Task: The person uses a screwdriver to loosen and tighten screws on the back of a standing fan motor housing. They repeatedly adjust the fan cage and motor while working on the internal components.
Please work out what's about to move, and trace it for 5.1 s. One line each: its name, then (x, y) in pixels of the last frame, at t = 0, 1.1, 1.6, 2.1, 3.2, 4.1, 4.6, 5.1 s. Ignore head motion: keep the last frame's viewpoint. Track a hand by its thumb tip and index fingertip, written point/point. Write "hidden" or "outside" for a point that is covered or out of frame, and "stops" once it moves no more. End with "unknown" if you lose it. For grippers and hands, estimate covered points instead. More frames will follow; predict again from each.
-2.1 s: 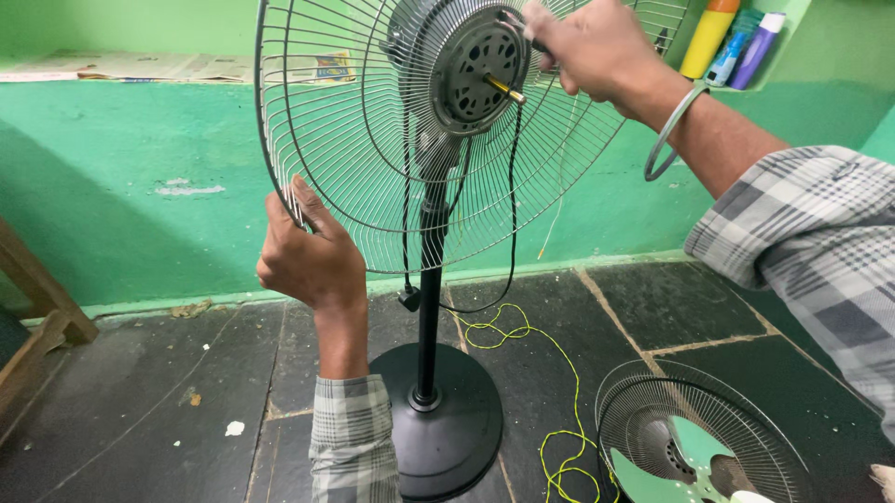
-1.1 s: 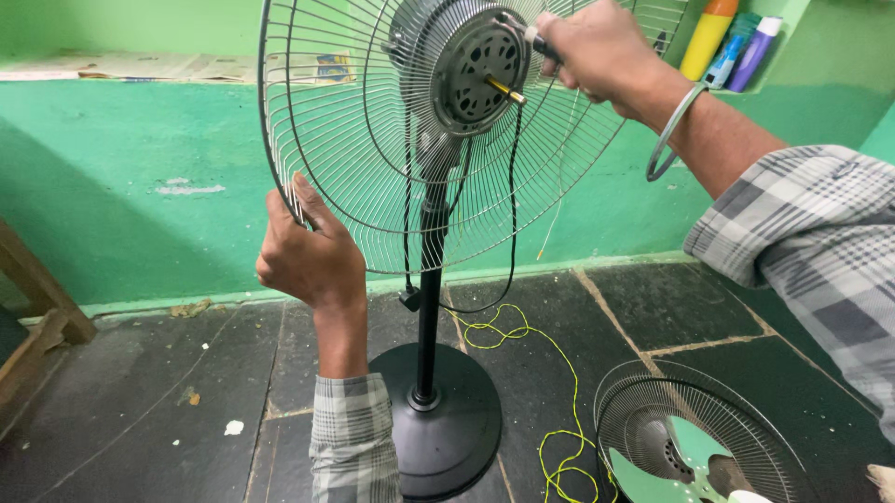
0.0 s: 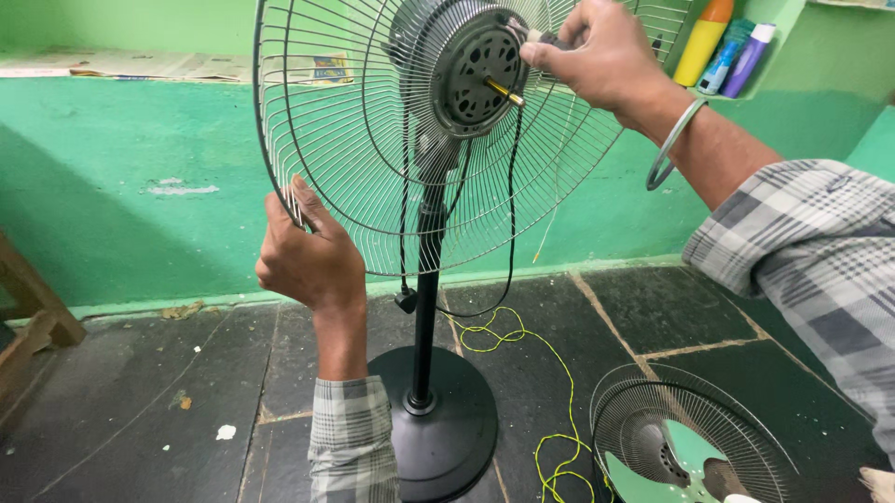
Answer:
black-handled screwdriver: (547, 39) (546, 53) (571, 21) (491, 404) hidden hidden hidden hidden
silver wire rear fan grille: (464, 85) (466, 86) (465, 85) (437, 170) (466, 85) (474, 67) stops
left hand: (295, 177)/(305, 205) (297, 178)/(306, 204) (295, 176)/(307, 205) (302, 193)/(311, 202) (339, 188)/(343, 205) (311, 177)/(315, 185) stops
right hand: (530, 39)/(563, 57) (540, 28)/(553, 77) (544, 19)/(566, 32) (479, 404)/(482, 408) (480, 361)/(487, 352) outside outside/(542, 1) outside/(524, 16)

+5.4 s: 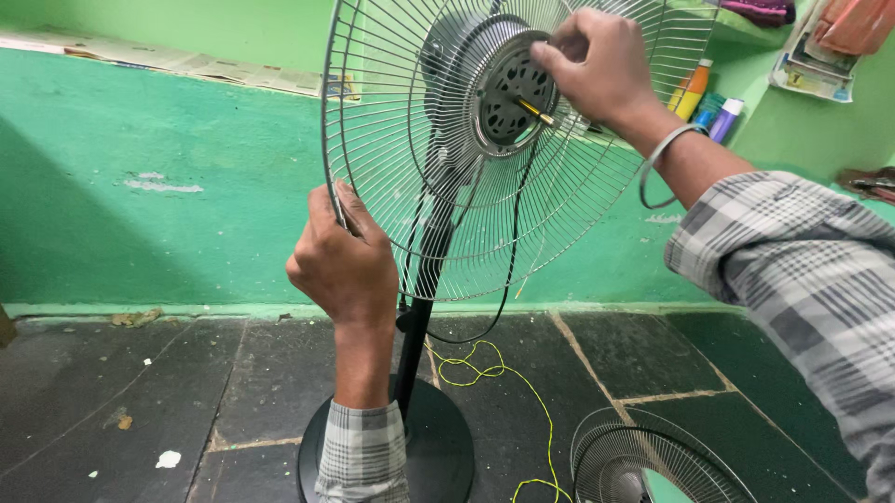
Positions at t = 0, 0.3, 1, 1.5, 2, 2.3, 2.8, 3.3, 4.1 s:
silver wire rear fan grille: (503, 101) (505, 101) (507, 98) (508, 101) (506, 99) (508, 99) (507, 99) (508, 123) (497, 182)
left hand: (341, 183)/(342, 194) (342, 185)/(343, 198) (341, 186)/(348, 210) (342, 187)/(343, 213) (339, 188)/(342, 209) (343, 187)/(341, 206) (343, 185)/(341, 204) (351, 191)/(347, 197) (323, 205)/(330, 213)
right hand: (538, 46)/(555, 56) (541, 39)/(544, 61) (533, 39)/(539, 58) (543, 37)/(545, 61) (536, 47)/(549, 50) (528, 47)/(545, 74) (541, 57)/(558, 57) (534, 90)/(552, 83) (510, 186)/(536, 153)

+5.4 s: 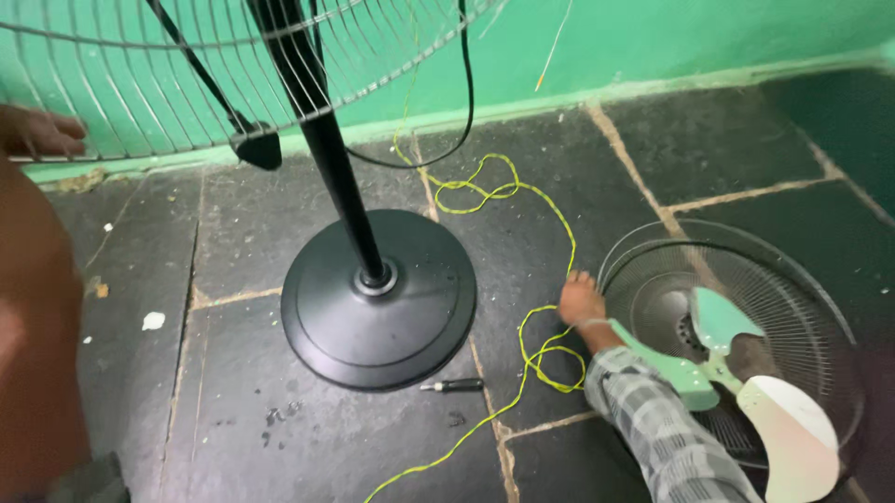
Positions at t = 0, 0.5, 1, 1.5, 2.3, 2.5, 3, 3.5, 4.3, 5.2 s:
silver wire rear fan grille: (238, 63) (211, 107) (197, 120) (177, 139) (143, 179) (106, 167) hidden hidden hidden (788, 291)
left hand: (59, 134)/(61, 130) (40, 129)/(44, 127) unknown
right hand: (566, 293)/(574, 273) (592, 273)/(588, 261) (580, 278)/(581, 274) (544, 273)/(543, 271) (444, 400)/(445, 398) (443, 399)/(441, 397) (370, 301)/(364, 287) (623, 81)/(507, 46) (702, 87)/(620, 74) (866, 421)/(824, 416)

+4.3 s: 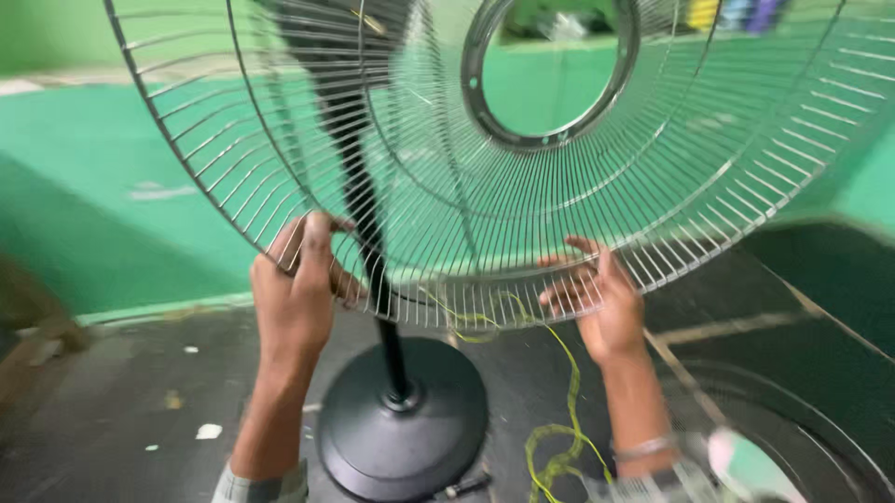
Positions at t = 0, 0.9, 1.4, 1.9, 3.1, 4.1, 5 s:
black-handled screwdriver: (466, 486) (466, 486) (466, 486) (466, 486) outside (236, 120) outside
silver wire rear fan grille: (548, 70) (776, 403) (766, 474) (762, 461) (682, 470) stops
left hand: (320, 213)/(349, 224) (673, 445)/(670, 439) outside (669, 485)/outside (324, 330)/(336, 346) (239, 244)/(267, 263) (200, 230)/(237, 246)
right hand: (613, 247)/(569, 240) outside outside (742, 389)/(720, 388) outside (369, 135)/(366, 91) (348, 18)/outside

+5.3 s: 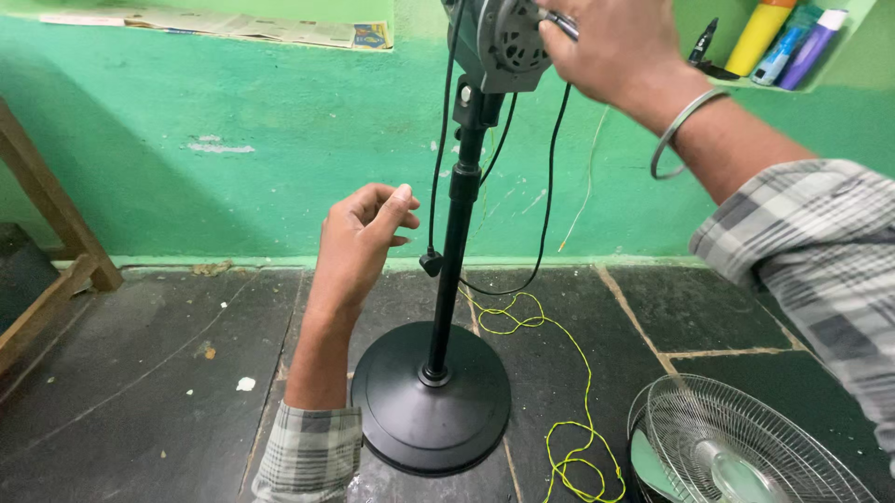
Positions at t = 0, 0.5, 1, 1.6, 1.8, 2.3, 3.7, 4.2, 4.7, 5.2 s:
black-handled screwdriver: (561, 22) (550, 17) (570, 4) (602, 3) outside outside outside (599, 2) outside outside
grey standing fan motor head: (503, 35) (503, 35) outside outside outside outside (537, 1) (540, 6) stops
left hand: (404, 189)/(416, 205) (423, 195)/(429, 208) (493, 53)/(506, 4) (466, 76)/outside (460, 75)/outside (460, 57)/outside (462, 59)/outside (475, 59)/outside (474, 53)/outside (480, 64)/outside
right hand: (554, 29)/(553, 13) (539, 31)/outside (538, 29)/outside (547, 50)/(538, 15) (544, 50)/(538, 10) (541, 36)/(535, 1) (533, 23)/outside (532, 29)/outside stops

